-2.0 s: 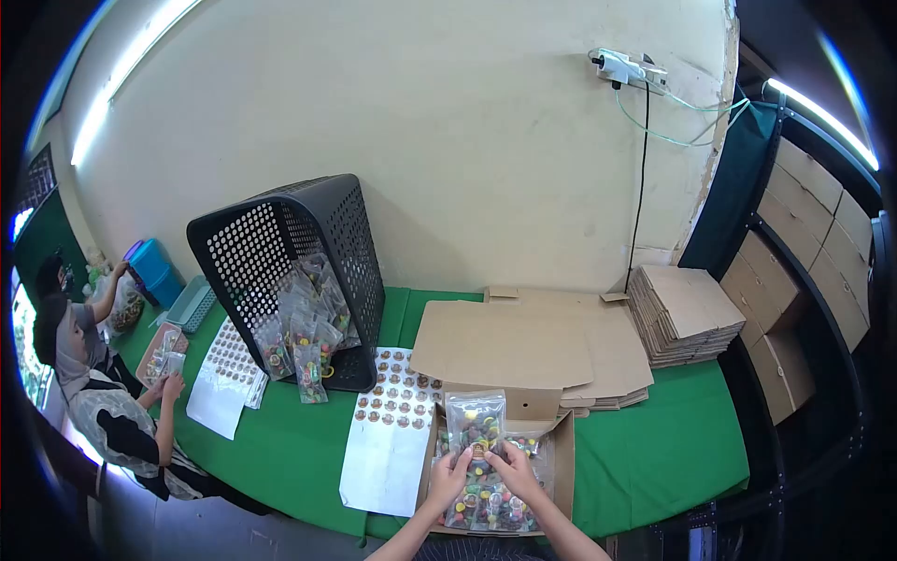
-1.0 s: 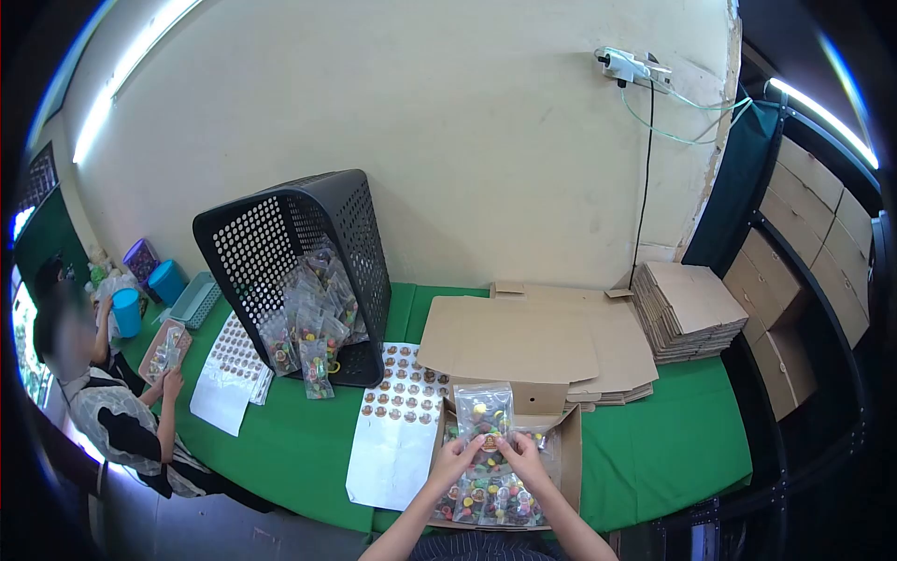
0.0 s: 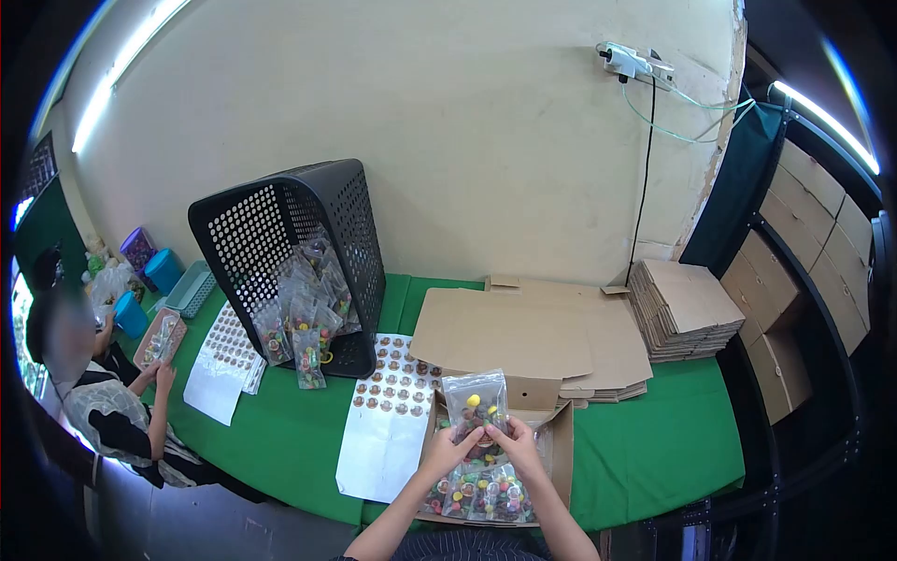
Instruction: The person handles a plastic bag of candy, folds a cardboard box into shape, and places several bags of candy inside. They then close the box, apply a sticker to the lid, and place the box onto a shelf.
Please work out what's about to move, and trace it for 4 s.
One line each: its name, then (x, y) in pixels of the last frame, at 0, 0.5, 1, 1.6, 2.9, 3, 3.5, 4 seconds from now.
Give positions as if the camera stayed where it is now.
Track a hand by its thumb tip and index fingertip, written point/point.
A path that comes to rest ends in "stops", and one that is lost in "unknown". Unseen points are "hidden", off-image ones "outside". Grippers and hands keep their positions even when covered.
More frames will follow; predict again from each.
clear bag of colorful candy: (478, 414) (482, 409) (490, 413) (476, 424) (482, 458) (480, 460) (479, 445) (490, 423)
left hand: (480, 431)/(480, 435) (483, 432)/(482, 429) (486, 442)/(485, 433) (475, 439)/(474, 454) (475, 435)/(476, 430) (475, 431)/(477, 426) (457, 429)/(458, 428) (471, 425)/(458, 403)
right hand: (489, 426)/(488, 423) (494, 421)/(494, 418) (496, 429)/(497, 420) (484, 444)/(486, 432) (484, 429)/(482, 426) (480, 433)/(478, 431) (493, 424)/(495, 421) (507, 415)/(506, 412)

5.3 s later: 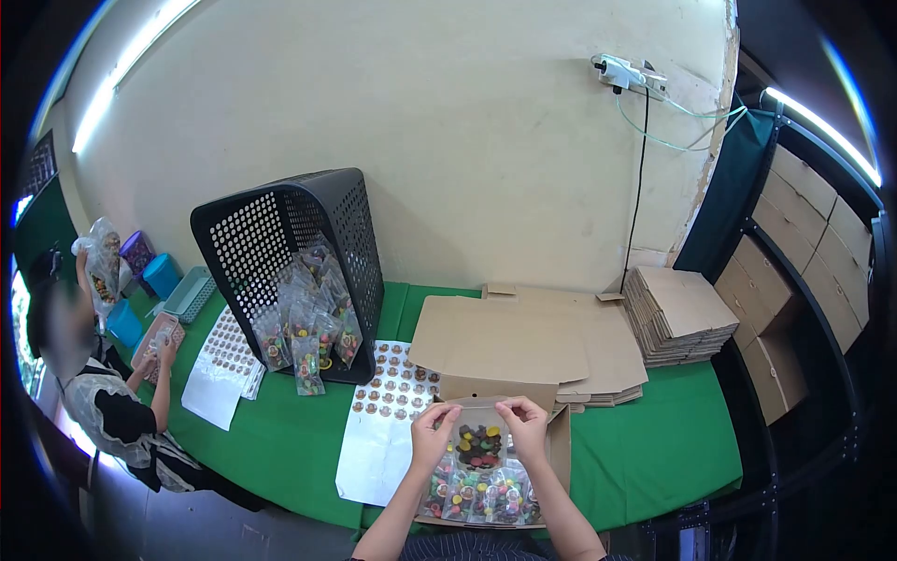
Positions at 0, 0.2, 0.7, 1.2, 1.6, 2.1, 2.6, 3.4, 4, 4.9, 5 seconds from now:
clear bag of colorful candy: (479, 436) (475, 432) (497, 415) (485, 404) (483, 426) (465, 413) (485, 443) (485, 446) (502, 440) stops
left hand: (456, 410)/(458, 409) (450, 407)/(457, 409) (472, 442)/(460, 408) (448, 425)/(452, 409) (479, 443)/(483, 421) (439, 410)/(444, 408) (472, 497)/(457, 466) (470, 465)/(457, 445) (478, 496)/(463, 469) (451, 488)/(448, 457) (401, 461)/(401, 437)
right hand: (499, 406)/(501, 406) (496, 410)/(497, 413) (541, 388)/(533, 386) (520, 384)/(507, 376) (505, 405)/(493, 397) (495, 415)/(490, 407) (507, 435)/(505, 432) (483, 441)/(494, 423) (495, 471)/(507, 446) (475, 488)/(499, 458) (452, 469)/(471, 445)

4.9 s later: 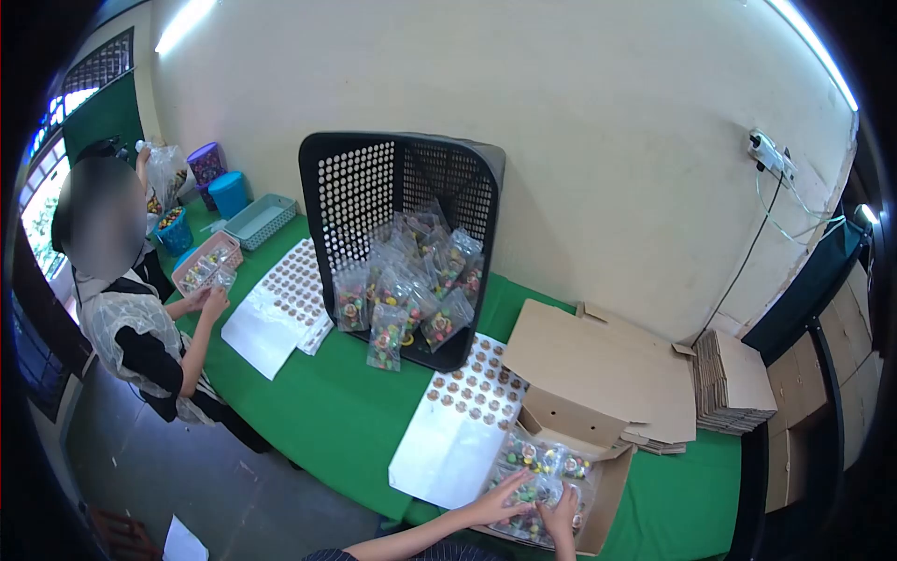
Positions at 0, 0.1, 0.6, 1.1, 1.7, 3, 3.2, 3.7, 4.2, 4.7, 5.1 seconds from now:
clear bag of colorful candy: (385, 338) (385, 338) (385, 338) (383, 337) (366, 415) (574, 456) (583, 459) (586, 460) (582, 451) stops
left hand: (528, 505)/(531, 474) (494, 473)/(496, 447) (276, 395)/(283, 391) (256, 398)/(263, 396) (345, 419)/(351, 419) (563, 468)/(562, 466) (566, 469)/(566, 469) (582, 467)/(577, 465) (571, 461)/(564, 459) (581, 464)/(570, 467) (581, 460)/(568, 464)
right hand: (535, 505)/(566, 482) (524, 484)/(549, 465) (377, 381)/(398, 366) (379, 348)/(400, 347) (362, 428)/(368, 428) (577, 469)/(564, 469) (585, 474)/(574, 471) (587, 464)/(582, 468) (598, 454)/(583, 455) (593, 457)/(582, 459) (591, 458)/(588, 458)

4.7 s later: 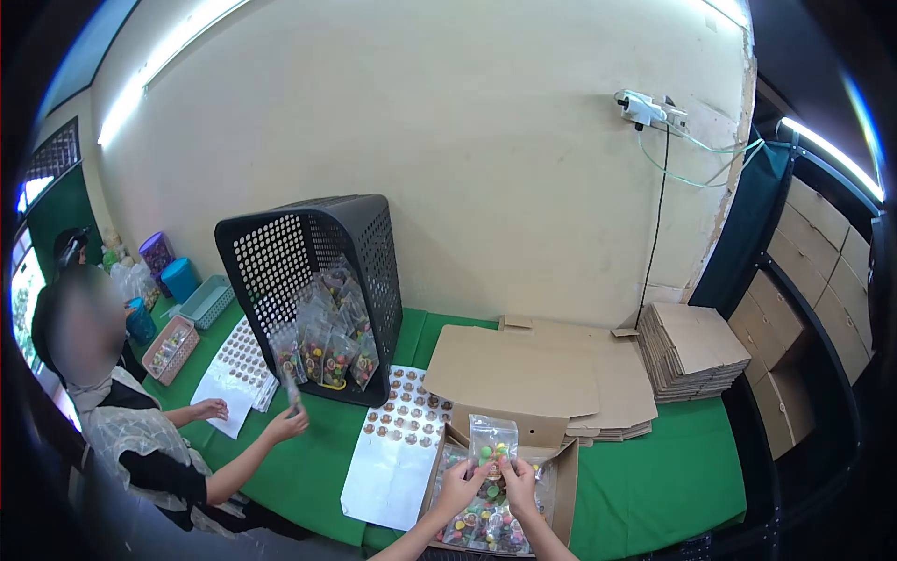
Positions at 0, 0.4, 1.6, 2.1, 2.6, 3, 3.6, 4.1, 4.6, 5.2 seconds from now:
clear bag of colorful candy: (492, 456) (495, 453) (494, 449) (497, 453) (480, 458) (482, 459) (472, 464) (489, 475) (498, 479) (502, 470)
left hand: (488, 466)/(483, 471) (490, 462)/(483, 469) (483, 465)/(484, 465) (488, 472)/(483, 473) (479, 467)/(475, 470) (475, 469)/(470, 476) (466, 439)/(469, 441) (492, 461)/(489, 459) (497, 473)/(487, 472) (489, 479)/(476, 482)
right hand: (503, 458)/(495, 461) (498, 459)/(500, 460) (492, 468)/(497, 454) (500, 463)/(501, 451) (485, 466)/(485, 458) (487, 464)/(487, 456) (470, 481)/(476, 464) (499, 460)/(499, 456) (514, 454)/(516, 452) (518, 450)/(516, 450)

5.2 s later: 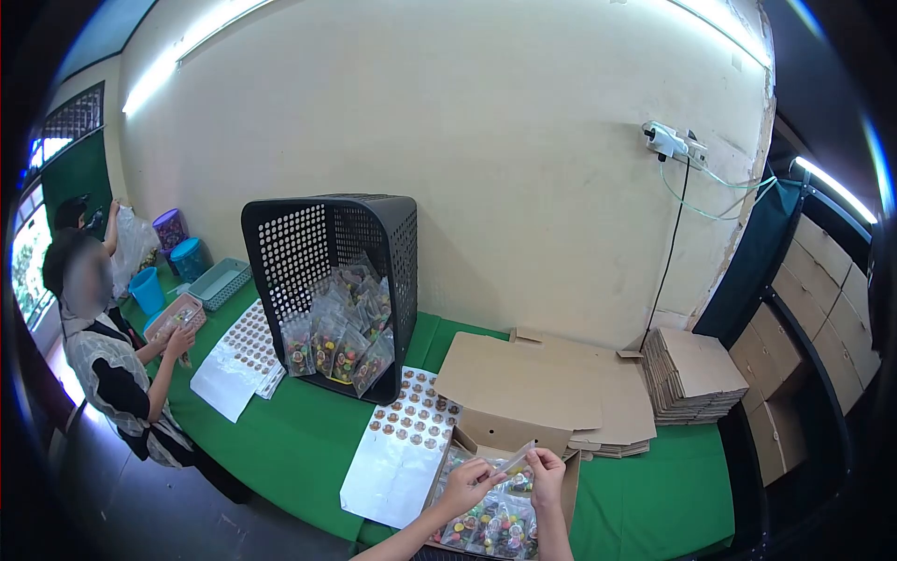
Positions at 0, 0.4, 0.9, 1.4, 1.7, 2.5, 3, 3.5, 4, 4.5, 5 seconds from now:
clear bag of colorful candy: (509, 478) (509, 478) (509, 478) (509, 478) (509, 478) (509, 478) (509, 478) (509, 478) (505, 466) (481, 464) (478, 468)
clear bag of colorful candy: (514, 470) (528, 474) (505, 461) (526, 448) (534, 449) (533, 459) (518, 440) (516, 454) (582, 470) (533, 476) (532, 478)
left hand: (504, 477)/(490, 480) (488, 466)/(489, 453) (494, 452)/(496, 448) (515, 445)/(508, 445) (517, 443)/(510, 444) (496, 460)/(504, 466) (485, 442)/(478, 440) (492, 454)/(481, 457) (500, 483)/(495, 461) (492, 495)/(496, 471) (492, 495)/(498, 472)
right hand: (530, 452)/(528, 453) (549, 459)/(546, 460) (507, 457)/(520, 442) (531, 433)/(530, 434) (541, 424)/(538, 427) (571, 422)/(559, 432) (527, 460)/(519, 453) (520, 477)/(513, 467) (586, 478)/(590, 474) (541, 488)/(553, 481) (515, 485)/(535, 472)

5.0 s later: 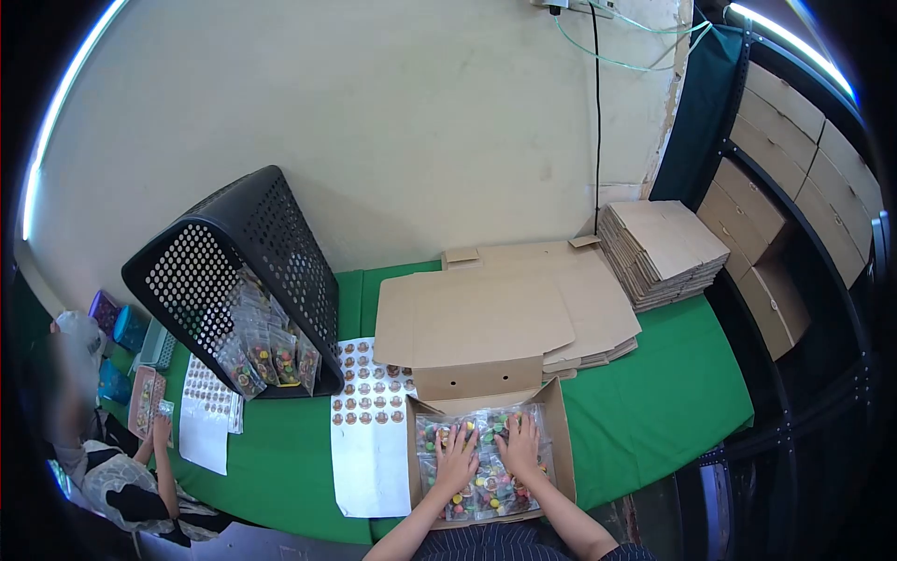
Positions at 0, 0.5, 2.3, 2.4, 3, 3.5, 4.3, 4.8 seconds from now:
brown cardboard box with hinged lid: (486, 436) (486, 436) (485, 437) (488, 449) (486, 443) (483, 439) (484, 441) (486, 455)
left hand: (477, 457)/(474, 431) (486, 477)/(473, 451) (396, 431)/(398, 420) (400, 439)/(403, 429) (407, 426)/(411, 416) (383, 418)/(404, 417) (421, 426)/(410, 409) (424, 437)/(408, 419)
right hand: (497, 438)/(514, 416) (495, 455)/(510, 427) (597, 385)/(582, 377) (574, 402)/(577, 391) (568, 400)/(564, 393) (577, 387)/(563, 386) (550, 403)/(555, 385) (498, 522)/(478, 482)

